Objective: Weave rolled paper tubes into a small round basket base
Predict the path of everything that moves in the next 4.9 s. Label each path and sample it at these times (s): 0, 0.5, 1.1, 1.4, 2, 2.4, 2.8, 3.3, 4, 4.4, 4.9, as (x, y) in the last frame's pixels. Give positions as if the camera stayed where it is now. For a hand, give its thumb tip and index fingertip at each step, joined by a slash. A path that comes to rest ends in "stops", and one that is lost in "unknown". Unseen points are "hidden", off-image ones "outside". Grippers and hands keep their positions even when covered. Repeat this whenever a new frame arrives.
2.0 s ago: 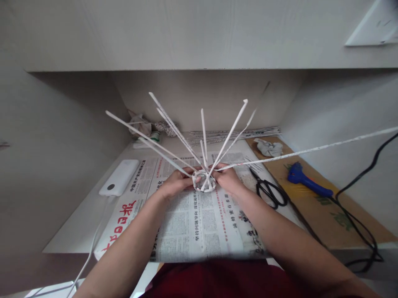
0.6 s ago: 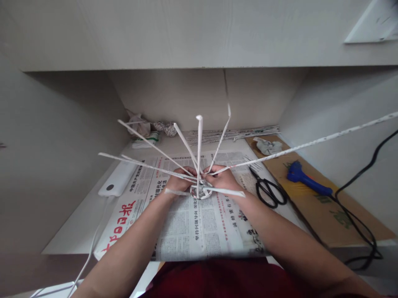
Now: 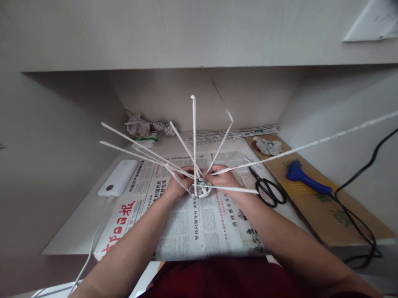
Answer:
right hand: (202, 176)/(202, 176) (199, 179)/(201, 178) (198, 173)/(201, 174) (196, 182)/(199, 177) (201, 177)/(204, 176) (249, 151)/(210, 155) (212, 160)/(209, 167) (203, 180)/(198, 173) (208, 163)/(208, 162) (208, 161)/(211, 162) (203, 166)/(202, 168)

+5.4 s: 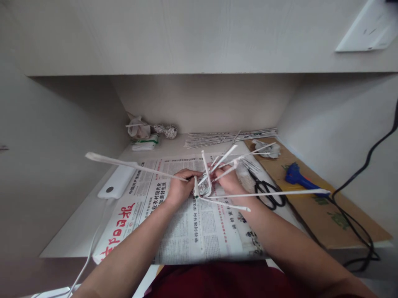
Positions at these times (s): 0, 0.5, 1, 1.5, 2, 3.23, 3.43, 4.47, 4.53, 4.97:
right hand: (210, 166)/(209, 166) (235, 144)/(231, 149) (204, 171)/(206, 171) (203, 173)/(205, 173) (204, 175)/(204, 173) (204, 172)/(208, 172) (205, 173)/(208, 173) (202, 178)/(202, 177) (203, 179)/(201, 177) (198, 182)/(199, 179)

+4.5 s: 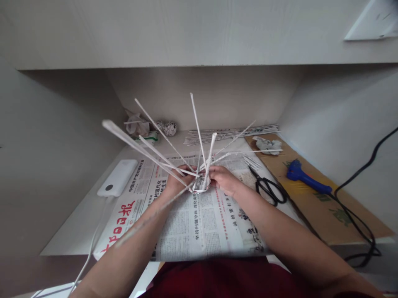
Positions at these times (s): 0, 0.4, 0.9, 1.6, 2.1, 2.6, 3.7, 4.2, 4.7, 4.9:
left hand: (200, 176)/(197, 170) (199, 175)/(198, 170) (201, 174)/(199, 169) (202, 173)/(200, 172) (201, 173)/(199, 170) (197, 171)/(196, 167) (201, 171)/(199, 171) (196, 168)/(195, 173) unknown
right hand: (203, 176)/(201, 174) (198, 180)/(199, 176) (203, 169)/(207, 177) (203, 170)/(205, 171) (212, 158)/(214, 164) (203, 167)/(206, 171) (202, 170)/(205, 169) (199, 172)/(202, 173) (198, 174)/(202, 174) (200, 172)/(206, 172)

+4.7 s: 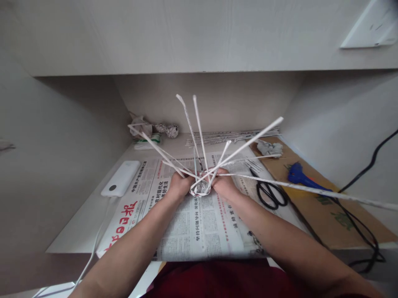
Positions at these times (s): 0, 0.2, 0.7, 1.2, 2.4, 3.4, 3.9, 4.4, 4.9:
right hand: (199, 175)/(203, 176) (201, 173)/(207, 174) (201, 176)/(206, 176) (201, 177)/(203, 177) (201, 178)/(202, 177) (218, 159)/(221, 157) (230, 148)/(229, 145) (229, 147)/(227, 143) (206, 167)/(207, 168)

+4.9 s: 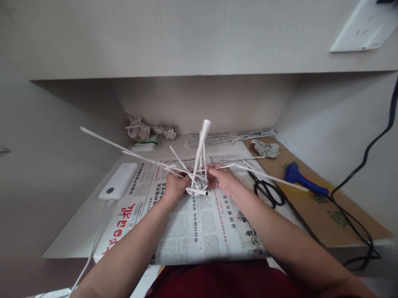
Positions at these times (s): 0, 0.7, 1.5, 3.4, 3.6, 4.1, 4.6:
woven paper-tube basket with long spokes: (198, 184) (197, 184) (198, 186) (199, 186) (199, 186) (202, 189) (201, 193)
left hand: (196, 174)/(195, 172) (197, 175)/(196, 173) (198, 174)/(195, 177) (197, 172)/(195, 172) (198, 173)/(195, 171) (194, 183)/(197, 172) (204, 182)/(202, 174)
right hand: (204, 168)/(205, 169) (206, 174)/(209, 172) (205, 175)/(204, 170) (198, 173)/(203, 173) (200, 173)/(205, 174) (200, 178)/(204, 175) (199, 179)/(201, 177)

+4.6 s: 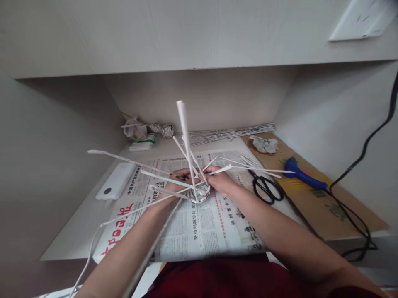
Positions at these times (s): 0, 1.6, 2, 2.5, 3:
woven paper-tube basket with long spokes: (199, 190) (197, 189) (197, 186) (197, 186) (196, 182)
left hand: (202, 180)/(200, 172) (198, 178)/(196, 176) (198, 174)/(197, 170) (199, 174)/(199, 172) (195, 172)/(197, 170)
right hand: (197, 177)/(200, 174) (201, 175)/(200, 175) (208, 163)/(212, 161) (212, 154)/(215, 155) (199, 169)/(206, 170)

